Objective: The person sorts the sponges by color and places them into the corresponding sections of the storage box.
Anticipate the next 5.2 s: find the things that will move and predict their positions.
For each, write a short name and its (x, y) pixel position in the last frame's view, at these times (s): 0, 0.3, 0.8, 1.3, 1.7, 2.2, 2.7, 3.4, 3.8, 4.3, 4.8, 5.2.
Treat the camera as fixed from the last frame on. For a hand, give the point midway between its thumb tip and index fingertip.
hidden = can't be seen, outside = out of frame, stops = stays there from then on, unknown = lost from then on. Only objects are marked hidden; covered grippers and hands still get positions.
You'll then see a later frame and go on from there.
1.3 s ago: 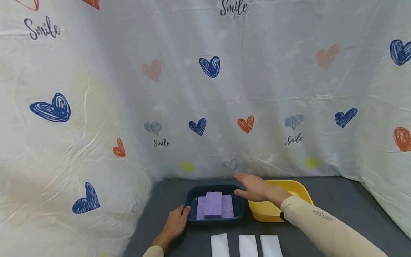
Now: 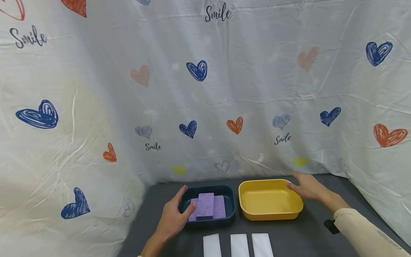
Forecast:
white sponge: (212, 246) (212, 246) (212, 246) (212, 246) (212, 246) (215, 249) (213, 249) (225, 224) (236, 208) (261, 191) (278, 194) (285, 200)
left hand: (179, 190) (187, 202) (199, 232) (204, 245) (207, 244) (207, 243) (205, 244) (217, 221) (228, 205) (250, 188) (267, 191) (272, 195)
right hand: (274, 177) (284, 181) (281, 187) stops

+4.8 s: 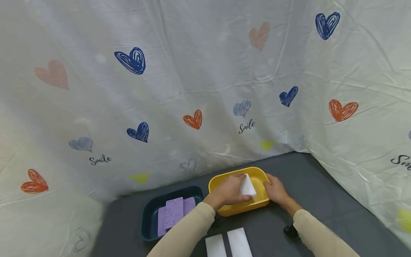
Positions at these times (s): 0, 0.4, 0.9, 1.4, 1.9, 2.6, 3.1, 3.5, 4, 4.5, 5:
white sponge: (248, 186) (256, 190) (257, 190) (256, 190) (253, 190) stops
left hand: (237, 184) (243, 187) (243, 189) (243, 188) (241, 181) (237, 183) (233, 191) (230, 204) (221, 221) (212, 240) (210, 246)

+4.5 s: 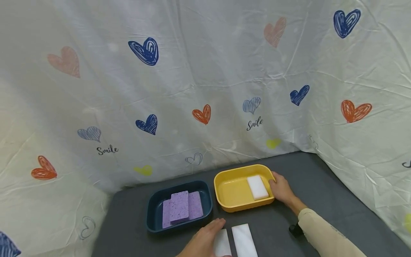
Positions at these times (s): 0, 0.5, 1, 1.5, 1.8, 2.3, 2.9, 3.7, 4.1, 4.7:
white sponge: (223, 243) (223, 243) (223, 244) (226, 240) (226, 227) (229, 207) (236, 188) (240, 187) (242, 190) (242, 191)
left hand: (217, 235) (215, 241) (215, 241) (217, 234) (218, 222) (219, 202) (226, 184) (229, 186) (230, 188) (231, 189)

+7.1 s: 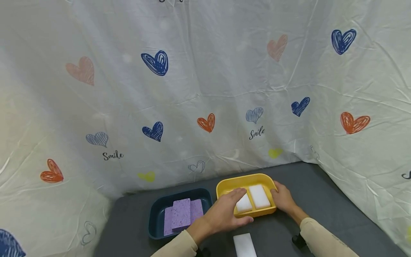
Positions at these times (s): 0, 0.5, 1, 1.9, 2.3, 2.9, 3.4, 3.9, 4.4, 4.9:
white sponge: (245, 246) (245, 246) (245, 246) (248, 247) (248, 247) (251, 243) (246, 220) (248, 202) (250, 194) (252, 194)
left hand: (237, 201) (234, 216) (237, 231) (237, 244) (237, 244) (238, 238) (236, 215) (237, 197) (239, 190) (240, 190)

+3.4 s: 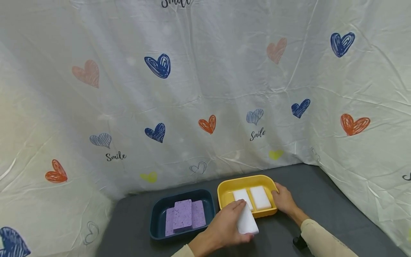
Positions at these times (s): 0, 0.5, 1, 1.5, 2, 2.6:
white sponge: (247, 221) (249, 203) (251, 195) (253, 195) (255, 196) (257, 199)
left hand: (237, 215) (238, 198) (240, 191) (241, 191) (244, 193) (243, 197)

